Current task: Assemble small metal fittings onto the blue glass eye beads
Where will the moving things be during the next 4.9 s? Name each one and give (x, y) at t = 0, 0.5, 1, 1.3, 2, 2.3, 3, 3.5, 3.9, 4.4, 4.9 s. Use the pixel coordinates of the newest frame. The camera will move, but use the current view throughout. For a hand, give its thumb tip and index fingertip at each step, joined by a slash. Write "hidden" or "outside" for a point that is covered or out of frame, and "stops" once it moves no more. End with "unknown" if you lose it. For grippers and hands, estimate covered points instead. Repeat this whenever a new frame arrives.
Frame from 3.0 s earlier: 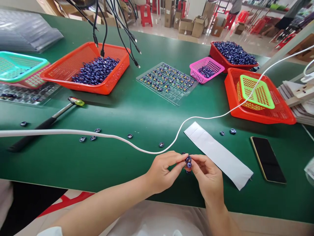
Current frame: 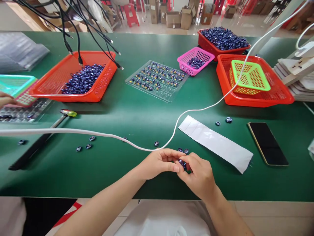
blue bead with ring: (183, 164) (175, 165) (49, 76) hidden hidden hidden hidden hidden hidden hidden hidden
small green and gold fitting: hidden hidden hidden hidden hidden hidden (162, 98) (197, 153) (198, 155) (185, 160) (182, 158)
left hand: (181, 171)/(184, 156) (171, 172)/(172, 162) (70, 81)/(65, 72) (143, 143)/(146, 136) (161, 141)/(166, 140) (161, 143)/(166, 139) (159, 137)/(164, 135) (162, 136)/(166, 133) (181, 160)/(183, 154) (185, 162)/(187, 158) (181, 160)/(183, 159)
right hand: (179, 161)/(180, 161) (178, 170)/(173, 157) (174, 172)/(167, 166) (180, 165)/(174, 159) (163, 98)/(158, 89) (153, 88)/(151, 82) (163, 97)/(163, 97) (202, 155)/(198, 153) (204, 157)/(200, 152) (190, 162)/(185, 159) (188, 166)/(181, 161)

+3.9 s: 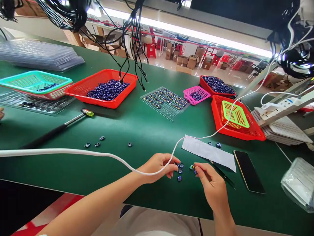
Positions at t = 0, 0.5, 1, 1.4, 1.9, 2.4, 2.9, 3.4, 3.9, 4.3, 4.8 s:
small green and gold fitting: (192, 168) (182, 168) (180, 167) (182, 168) (187, 166) (182, 170) (179, 170) (180, 169) (180, 170) (181, 167) (177, 168)
left hand: (179, 168)/(180, 165) (183, 168)/(183, 168) (180, 166)/(180, 169) (182, 169)/(181, 169) (183, 170)/(182, 166) (182, 175)/(183, 166) (182, 174)/(179, 169) (180, 172)/(181, 169) (181, 173)/(183, 171) (183, 166)/(181, 164) (177, 167)/(178, 164)
right hand: (197, 170)/(194, 166) (186, 171)/(182, 168) (183, 175)/(180, 167) (186, 171)/(184, 167) (189, 169)/(188, 168) (186, 171)/(184, 171) (182, 170)/(181, 171) (183, 169)/(183, 172) (182, 167)/(183, 171) (185, 167)/(183, 168) (186, 169)/(184, 169)

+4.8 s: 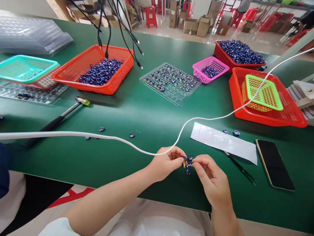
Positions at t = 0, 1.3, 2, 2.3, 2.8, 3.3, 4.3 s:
small green and gold fitting: (185, 164) (190, 163) (188, 163) (192, 165) (190, 164) (192, 165) (193, 165)
left hand: (186, 162)/(186, 159) (192, 167)/(193, 160) (189, 163)/(190, 162) (190, 166)/(192, 162) (188, 165)/(193, 161) (187, 166)/(194, 162) (190, 166)/(195, 164)
right hand: (197, 165)/(194, 165) (193, 163)/(195, 166) (194, 174)/(186, 170) (197, 171)/(195, 167) (196, 169)/(193, 165) (196, 168)/(194, 165) (196, 165)/(193, 166)

